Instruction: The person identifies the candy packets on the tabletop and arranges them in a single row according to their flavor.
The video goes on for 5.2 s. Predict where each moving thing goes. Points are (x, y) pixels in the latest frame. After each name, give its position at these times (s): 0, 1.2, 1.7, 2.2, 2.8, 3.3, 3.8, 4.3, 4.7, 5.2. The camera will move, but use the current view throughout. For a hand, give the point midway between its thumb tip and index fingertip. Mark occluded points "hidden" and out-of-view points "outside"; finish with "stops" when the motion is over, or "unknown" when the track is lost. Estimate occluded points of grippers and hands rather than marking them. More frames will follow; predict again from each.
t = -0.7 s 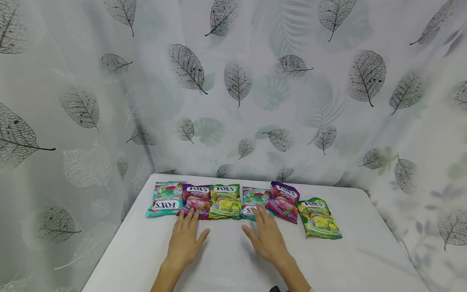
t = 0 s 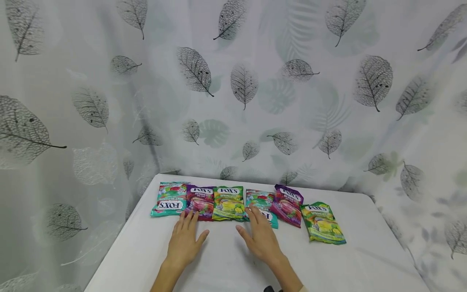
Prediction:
left hand: (204, 222) (200, 221) (199, 219) (197, 217) (196, 214) (196, 213) (196, 211) stops
right hand: (244, 217) (224, 214) (212, 216) (205, 216) (205, 213) (208, 209) (210, 204) (212, 203) (213, 199) (213, 198)

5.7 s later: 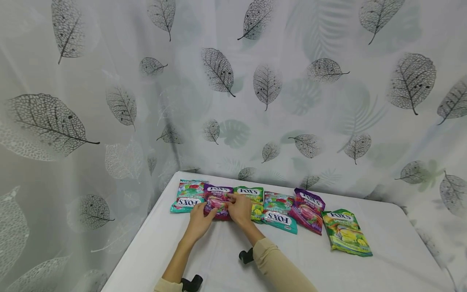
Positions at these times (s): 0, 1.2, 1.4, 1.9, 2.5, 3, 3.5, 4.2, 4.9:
purple Fox's Berries candy packet: (218, 202) (216, 204) (217, 205) (217, 208) (214, 213) (211, 220) (207, 224) (201, 231) (197, 235)
left hand: (213, 206) (208, 208) (207, 209) (206, 211) (204, 218) (200, 223) (195, 229) (189, 234) (183, 237)
right hand: (229, 197) (226, 200) (227, 202) (226, 204) (224, 211) (220, 217) (216, 222) (211, 229) (206, 232)

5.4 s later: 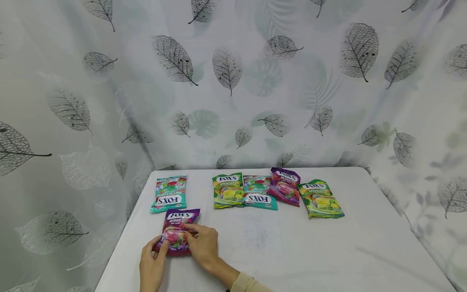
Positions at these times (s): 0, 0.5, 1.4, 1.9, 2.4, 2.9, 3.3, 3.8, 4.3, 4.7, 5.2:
left hand: (164, 238) (166, 239) (165, 237) (179, 221) (219, 213) (235, 204) (244, 200) (256, 197) (269, 193) (271, 191) (277, 188)
right hand: (187, 229) (189, 231) (196, 233) (211, 218) (235, 202) (258, 193) (277, 191) (290, 191) (293, 193) stops

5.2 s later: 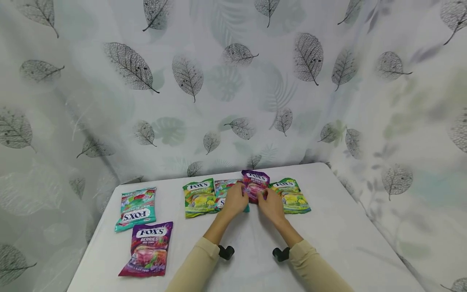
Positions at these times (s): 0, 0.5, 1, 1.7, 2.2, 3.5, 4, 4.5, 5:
purple Fox's Berries candy packet: (255, 185) (255, 186) (256, 186) (255, 186) (255, 186) (248, 183) (240, 185) (233, 189) (229, 191)
left hand: (247, 189) (246, 185) (246, 184) (245, 184) (246, 183) (236, 182) (227, 185) (218, 189) (214, 191)
right hand: (265, 190) (265, 190) (270, 191) (270, 188) (270, 186) (263, 181) (255, 183) (247, 187) (244, 189)

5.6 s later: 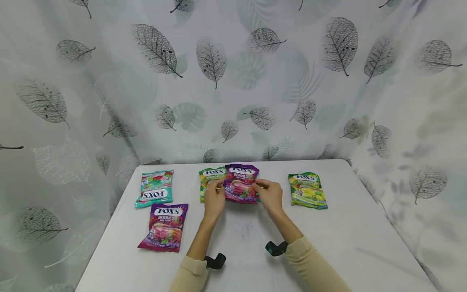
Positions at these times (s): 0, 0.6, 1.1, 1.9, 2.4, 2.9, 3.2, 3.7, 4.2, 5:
purple Fox's Berries candy packet: (241, 183) (236, 187) (232, 190) (226, 198) (220, 204) (213, 211) (210, 215) (205, 220) (202, 223) (200, 225)
left hand: (225, 184) (221, 189) (216, 192) (210, 200) (204, 207) (197, 215) (193, 219) (187, 223) (184, 226) (183, 229)
right hand: (255, 182) (251, 186) (247, 188) (241, 196) (235, 201) (229, 208) (225, 212) (220, 217) (216, 221) (216, 223)

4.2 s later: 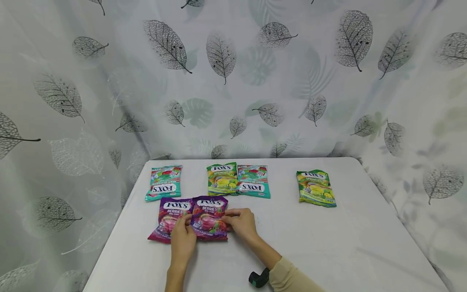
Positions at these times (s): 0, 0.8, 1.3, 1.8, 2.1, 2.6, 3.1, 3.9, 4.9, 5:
left hand: (192, 221) (191, 223) (191, 217) (202, 201) (206, 196) (209, 191) (209, 185) (214, 183) (214, 187) (214, 186)
right hand: (224, 216) (223, 218) (226, 215) (232, 201) (233, 192) (235, 183) (234, 181) (237, 178) stops

